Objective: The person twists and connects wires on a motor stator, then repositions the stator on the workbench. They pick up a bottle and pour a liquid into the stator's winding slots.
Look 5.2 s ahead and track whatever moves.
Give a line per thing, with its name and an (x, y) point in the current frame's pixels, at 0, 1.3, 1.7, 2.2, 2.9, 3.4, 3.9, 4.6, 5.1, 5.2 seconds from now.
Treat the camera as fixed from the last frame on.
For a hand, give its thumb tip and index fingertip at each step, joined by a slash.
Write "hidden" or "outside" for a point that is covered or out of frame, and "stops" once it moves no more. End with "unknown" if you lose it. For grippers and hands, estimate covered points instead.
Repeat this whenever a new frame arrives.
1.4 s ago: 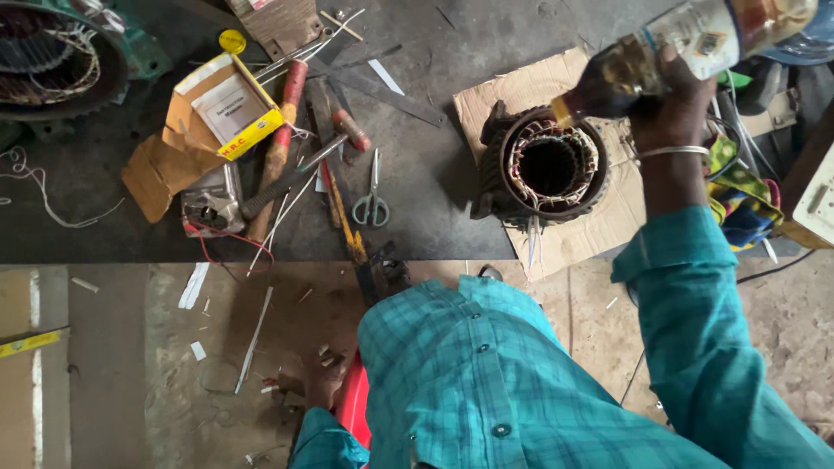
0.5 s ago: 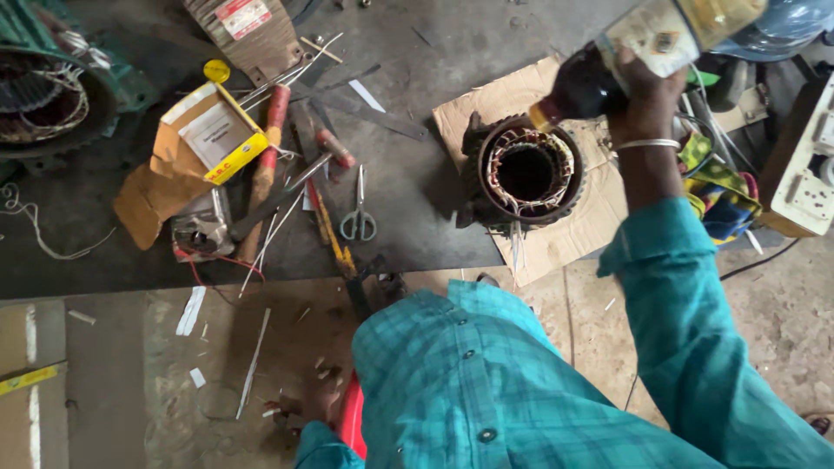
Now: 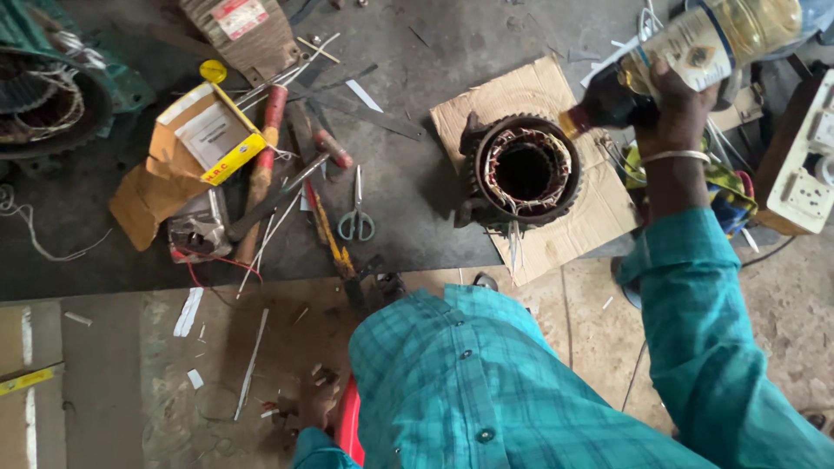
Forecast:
clear labelled bottle of dark varnish: (684, 59) (689, 129) (645, 127) (625, 112) (612, 70) (609, 50) (676, 120) (618, 147) (598, 141) (605, 142)
left hand: (340, 368)/(324, 355) (342, 357)/(326, 339) (342, 356)/(324, 341) (343, 356)/(323, 342) (338, 363)/(323, 351) (343, 383)/(327, 374) (344, 373)/(325, 360) (361, 398)/(338, 387) (383, 425)/(357, 418) (392, 425)/(366, 419)
right hand: (659, 69)/(688, 39) (671, 142)/(683, 116) (627, 144)/(638, 111) (612, 127)/(620, 96) (600, 76)/(613, 49) (602, 52)/(621, 28) (663, 128)/(671, 103) (611, 164)/(608, 136) (597, 159)/(593, 131) (606, 155)/(595, 131)

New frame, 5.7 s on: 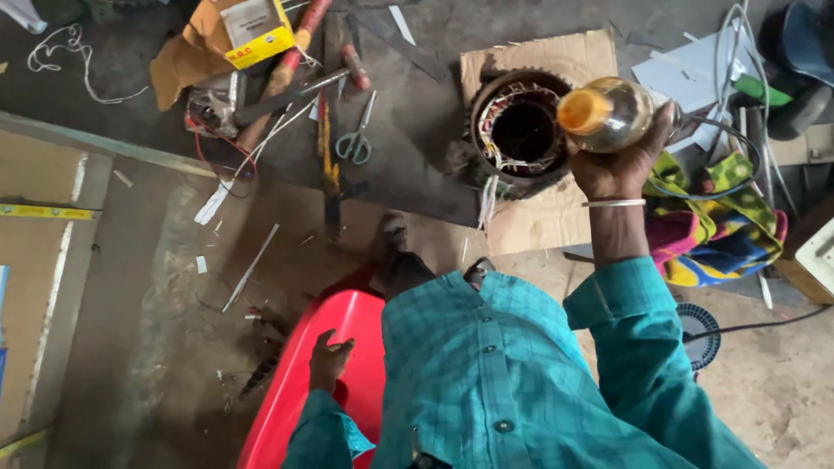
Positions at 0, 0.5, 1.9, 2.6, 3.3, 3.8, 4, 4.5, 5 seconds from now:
clear labelled bottle of dark varnish: (615, 115) (650, 225) (404, 94) (405, 92) (406, 83) stops
left hand: (354, 338)/(334, 328) (439, 268)/(425, 227) (426, 116)/(389, 68) (419, 122)/(385, 79) (489, 202)/(488, 204) (497, 196)/(494, 201) (497, 195)/(495, 200) (486, 204)/(486, 202) (486, 219)/(486, 213)
right hand: (677, 111)/(622, 90) (715, 233)/(653, 201) (570, 390)/(561, 402) (561, 366)/(554, 375) (559, 295)/(555, 300) (494, 214)/(500, 223) (503, 220)/(503, 219) (514, 230)/(515, 222) (560, 332)/(558, 335)

